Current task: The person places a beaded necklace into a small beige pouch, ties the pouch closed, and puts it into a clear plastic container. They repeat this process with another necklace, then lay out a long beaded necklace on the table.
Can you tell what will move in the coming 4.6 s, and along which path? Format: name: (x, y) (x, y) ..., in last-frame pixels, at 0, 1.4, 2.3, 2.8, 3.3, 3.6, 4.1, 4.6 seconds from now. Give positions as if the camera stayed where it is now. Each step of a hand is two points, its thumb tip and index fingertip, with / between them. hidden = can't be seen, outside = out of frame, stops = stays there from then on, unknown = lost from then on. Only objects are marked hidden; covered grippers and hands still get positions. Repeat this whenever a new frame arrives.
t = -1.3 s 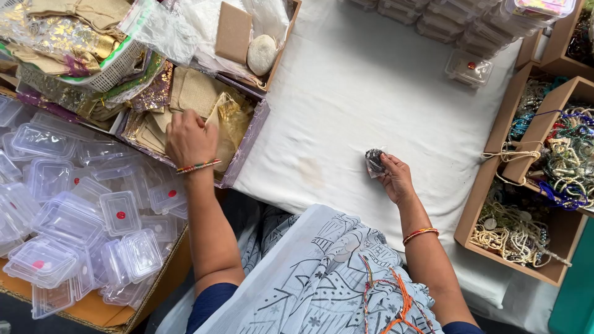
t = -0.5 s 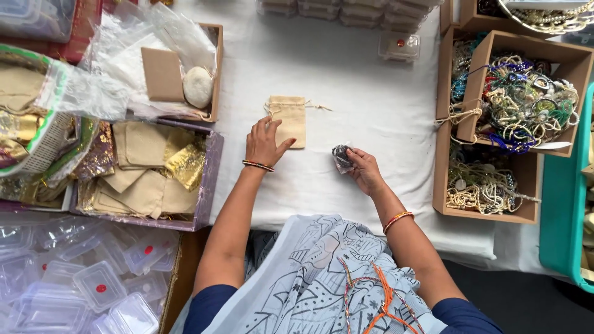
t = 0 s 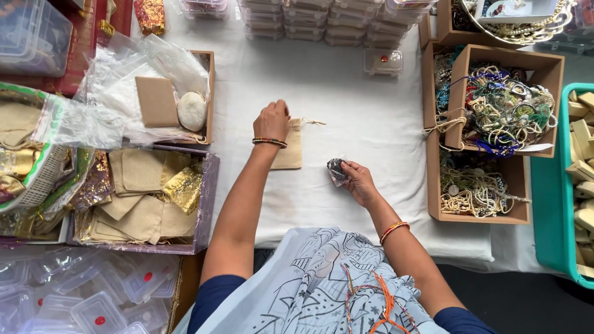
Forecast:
dark beaded necklace in a small plastic packet: (337, 171) (324, 156) hidden hidden hidden hidden hidden hidden
beige drawstring pouch: (288, 146) (304, 136) (308, 132) (307, 129) (303, 133) (299, 134) (320, 149) (318, 139)
left hand: (288, 119)/(284, 115) (310, 158)/(313, 147) (312, 164)/(303, 147) (307, 158)/(304, 156) (296, 156)/(289, 149) (295, 156)/(292, 152) (307, 146)/(300, 147) (286, 161)/(281, 160)
right hand: (343, 163)/(336, 163) (321, 158)/(321, 151) (326, 166)/(329, 144) (318, 151)/(321, 139) (299, 154)/(305, 144) (302, 151)/(312, 131) (334, 143)/(334, 139) (347, 157)/(346, 153)

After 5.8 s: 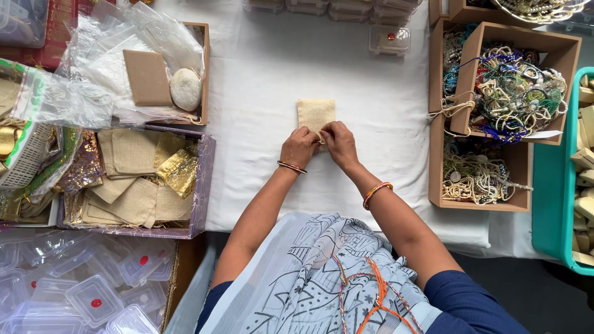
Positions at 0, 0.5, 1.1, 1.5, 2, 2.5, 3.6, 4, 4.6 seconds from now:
beige drawstring pouch: (316, 119) (316, 119) (316, 122) (316, 123) (316, 122) (318, 127) (327, 141) (323, 146) (322, 149)
left hand: (320, 143)/(315, 140) (320, 142)/(315, 139) (314, 135)/(311, 135) (310, 132)/(306, 133) (308, 142)/(307, 140) (320, 146)/(312, 143) (327, 142)/(317, 139) stops
right hand: (322, 131)/(324, 131) (321, 142)/(321, 136) (325, 135)/(325, 134) (327, 132)/(326, 131) (325, 153)/(323, 136) (324, 147)/(326, 145) (328, 148)/(333, 143) (332, 145)/(331, 146) (324, 146)/(319, 140)

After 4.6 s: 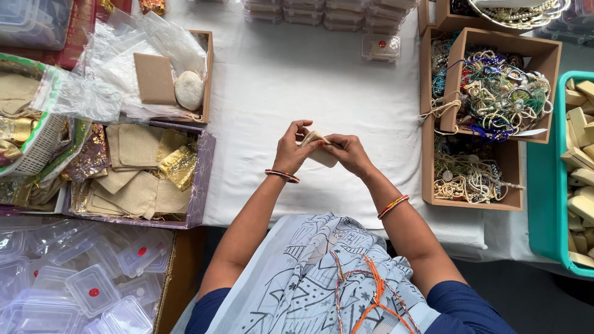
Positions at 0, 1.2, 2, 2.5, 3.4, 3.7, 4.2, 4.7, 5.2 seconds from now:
beige drawstring pouch: (320, 150) (325, 150) (328, 151) (338, 148) (330, 124) (349, 104) (308, 146) (308, 144) (313, 143)
clear plastic container with red sticker: (141, 253) (141, 253) (171, 156) (300, 128) (311, 139) (322, 142) (310, 136) stops
left hand: (321, 141)/(315, 131) (133, 244)/(88, 249) (155, 157)/(148, 147) (288, 126)/(284, 109) (311, 139)/(297, 119) (317, 163)/(314, 124) (311, 167)/(296, 124) (311, 164)/(298, 125) (308, 158)/(305, 153)
right hand: (322, 147)/(317, 141) (329, 144)/(331, 146) (331, 146)/(333, 147) (343, 146)/(349, 143) (328, 143)/(334, 138) (341, 127)/(351, 119) (318, 146)/(317, 144) (317, 149)/(317, 150) (320, 163)/(319, 154)

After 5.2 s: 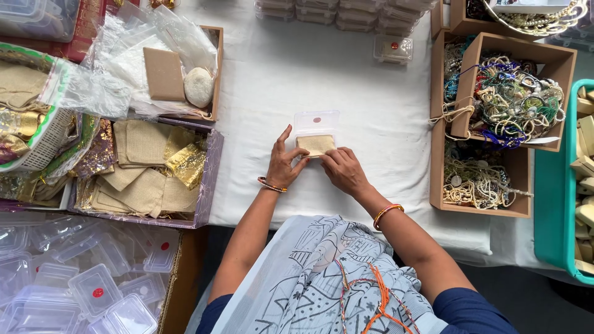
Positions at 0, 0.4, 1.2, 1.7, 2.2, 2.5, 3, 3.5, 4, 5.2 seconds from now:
clear plastic container with red sticker: (316, 136) (315, 131) (313, 146) (320, 136) outside outside outside outside outside hidden
left hand: (310, 160)/(307, 155) (309, 148)/(306, 142) (306, 172)/(305, 149) (306, 165)/(298, 128) (306, 163)/(299, 136) (307, 161)/(300, 136) (307, 160)/(299, 135) stops
right hand: (322, 165)/(322, 157) (319, 157)/(323, 137) (323, 161)/(325, 147) (336, 143)/(330, 127) outside outside outside outside outside (477, 163)/(475, 157)

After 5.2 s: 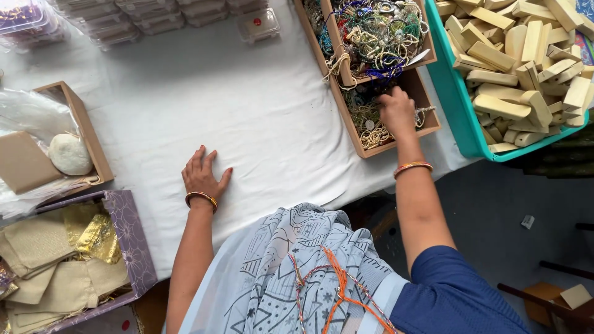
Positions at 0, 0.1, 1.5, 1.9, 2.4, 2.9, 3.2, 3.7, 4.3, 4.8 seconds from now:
cream beaded necklace: hidden hidden (247, 154) (240, 148) (246, 153) (249, 141) (238, 142) (237, 144) (217, 158) (223, 152)
dark green beaded necklace: hidden hidden hidden hidden hidden hidden hidden hidden (161, 166) (153, 176)
left hand: (230, 171)/(213, 152) (231, 172)/(215, 153) (214, 173)/(201, 159) (237, 160)/(229, 146) (267, 159)/(237, 128) (217, 156)/(215, 155) (214, 170)/(206, 165) (210, 173)/(205, 166) (185, 167)/(188, 167) (176, 178)/(171, 177)
right hand: (384, 104)/(380, 100) (387, 108)/(380, 101) (294, 135)/(292, 134) (256, 148)/(251, 142) (253, 149)/(252, 144) (284, 124)/(284, 121) (366, 52)/(368, 46) (372, 51)/(374, 49) (218, 141)/(221, 134) (199, 184)/(190, 177)

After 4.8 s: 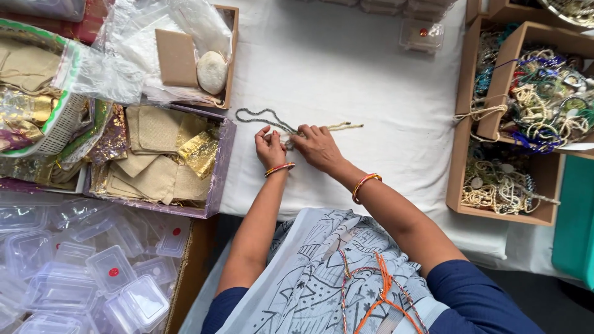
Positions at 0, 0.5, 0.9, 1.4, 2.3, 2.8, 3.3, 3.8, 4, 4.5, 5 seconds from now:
cream beaded necklace: (327, 129) (318, 131) (336, 132) (331, 145) (348, 122) (334, 139) (357, 140) (339, 143) (343, 139) (337, 134) (336, 138)
dark green beaded necklace: (265, 119) (306, 127) (333, 126) (339, 130) (342, 127) (335, 139) (346, 140) (335, 143) (336, 139) (356, 145) (348, 143)
left hand: (276, 130)/(272, 126) (293, 122)/(293, 114) (332, 125)/(335, 120) (324, 132)/(323, 132) (288, 111)/(295, 123) (332, 135)/(321, 140) (326, 136)/(319, 150) (324, 118)/(317, 124) (315, 122)/(305, 114) (325, 126)/(312, 133) (324, 124)/(321, 136)
right hand: (296, 145)/(292, 136) (329, 126)/(328, 128) (341, 116)/(335, 125) (352, 119)/(352, 112) (387, 126)/(386, 122) (335, 143)/(334, 134) (369, 123)/(366, 122) (354, 138)/(347, 150) (364, 133)/(363, 146) (376, 129)/(371, 131) (368, 137)/(362, 133)

